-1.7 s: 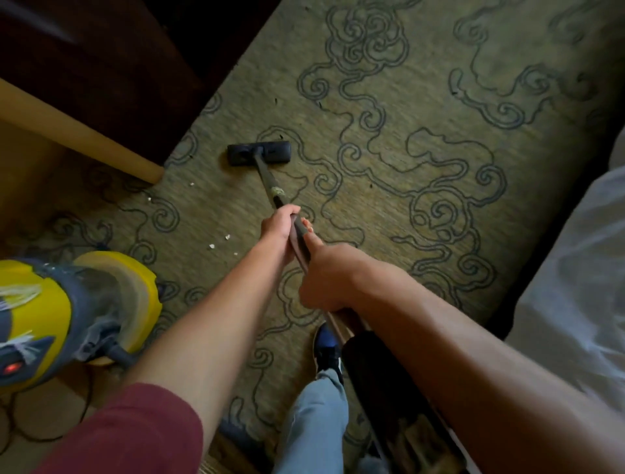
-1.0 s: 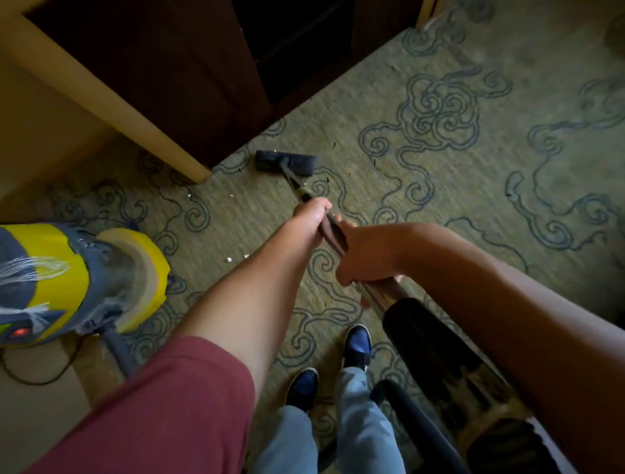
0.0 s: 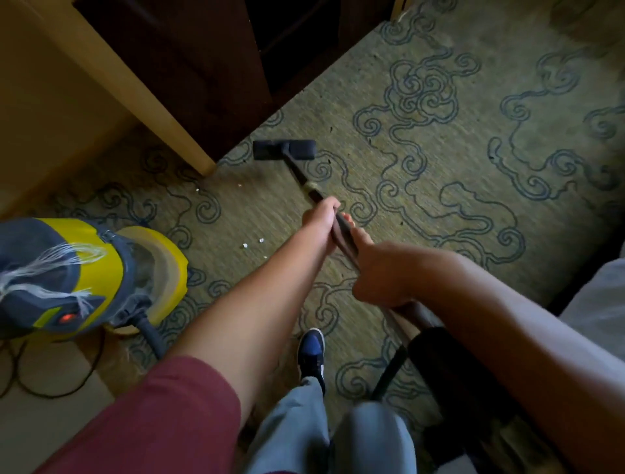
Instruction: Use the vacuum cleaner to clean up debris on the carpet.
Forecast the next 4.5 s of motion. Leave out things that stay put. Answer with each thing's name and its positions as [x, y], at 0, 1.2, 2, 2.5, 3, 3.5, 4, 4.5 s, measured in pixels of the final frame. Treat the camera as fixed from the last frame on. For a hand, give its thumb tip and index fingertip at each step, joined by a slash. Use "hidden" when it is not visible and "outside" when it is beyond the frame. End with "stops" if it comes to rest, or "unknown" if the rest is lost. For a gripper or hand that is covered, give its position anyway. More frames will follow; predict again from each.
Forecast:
metal vacuum wand with black floor head: [343, 235] [392, 363] [388, 415] [305, 320] [255, 235] [306, 266] [428, 328] [401, 263]
left hand: [342, 207]/[339, 212] [373, 320]/[370, 321] [367, 369]/[371, 380] [298, 287]/[297, 296] [255, 216]/[250, 220] [299, 240]/[300, 245] [409, 292]/[410, 300] [385, 240]/[386, 245]
right hand: [357, 282]/[350, 213] [435, 440]/[401, 354] outside/[396, 404] [328, 368]/[306, 304] [261, 259]/[250, 211] [318, 304]/[304, 244] [477, 385]/[444, 309] [430, 295]/[415, 245]

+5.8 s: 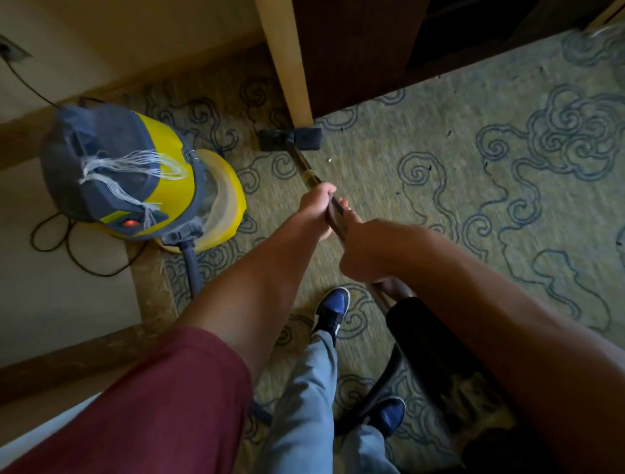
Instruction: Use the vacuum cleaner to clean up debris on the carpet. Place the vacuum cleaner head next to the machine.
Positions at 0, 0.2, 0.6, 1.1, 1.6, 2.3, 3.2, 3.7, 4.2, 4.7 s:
metal vacuum wand with black floor head: [335, 217] [367, 229] [427, 320] [452, 388] [405, 280] [406, 260] outside [504, 437] [435, 353] [350, 262]
left hand: [337, 195]/[334, 198] [363, 202]/[361, 206] [417, 276]/[415, 282] [437, 333]/[437, 344] [400, 245]/[396, 250] [403, 226]/[401, 232] [493, 421]/[494, 435] [484, 383]/[482, 382] [403, 322]/[401, 342] [155, 225]/[170, 238]
right hand: [352, 259]/[345, 211] [387, 276]/[376, 212] [460, 391]/[449, 305] outside/[473, 376] [433, 339]/[422, 262] [427, 310]/[429, 237] outside outside/[548, 465] [454, 398]/[466, 344] [363, 294]/[375, 276]

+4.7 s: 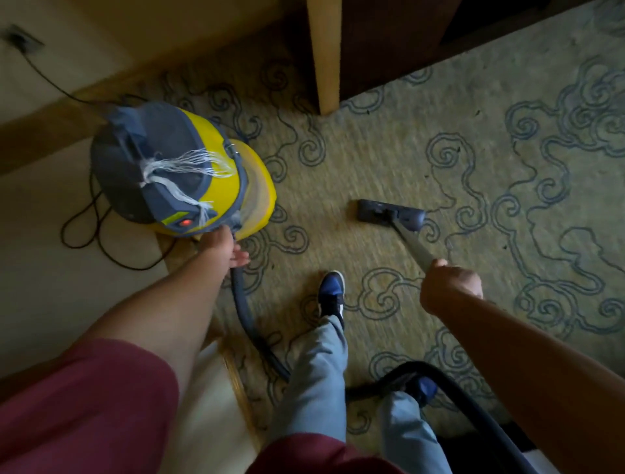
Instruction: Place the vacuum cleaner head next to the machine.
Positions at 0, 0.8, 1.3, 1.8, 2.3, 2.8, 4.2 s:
metal vacuum wand with black floor head: [422, 256] [398, 241] [394, 235] [393, 238] [399, 237] [387, 189] [236, 39]
yellow and grey vacuum canister: [178, 171] [178, 171] [178, 171] [178, 171] [178, 171] [178, 171] [189, 181]
left hand: [224, 226]/[233, 237] [165, 197]/[189, 216] [161, 187]/[176, 212] [167, 194]/[185, 217] [271, 233]/[252, 239] [214, 221]/[202, 229] [125, 118]/[145, 140]
right hand: [439, 287]/[447, 269] [410, 273]/[414, 262] [407, 270]/[411, 260] [406, 275]/[413, 266] [419, 276]/[421, 263] [427, 212]/[430, 205] [257, 43]/[261, 27]

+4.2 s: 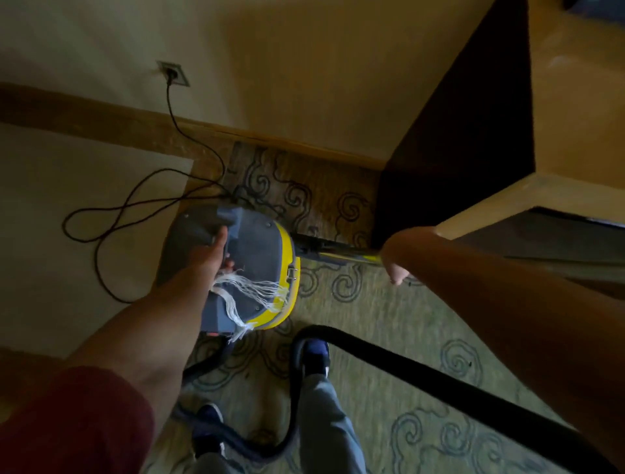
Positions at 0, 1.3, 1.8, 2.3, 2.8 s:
metal vacuum wand with black floor head: [373, 257] hidden hidden [397, 106] [404, 95]
yellow and grey vacuum canister: [229, 269] [211, 167] [227, 164] [254, 150] [252, 151]
left hand: [226, 226]/[229, 253] [198, 92]/[202, 118] [219, 96]/[221, 126] [251, 85]/[256, 107] [260, 98]/[248, 112]

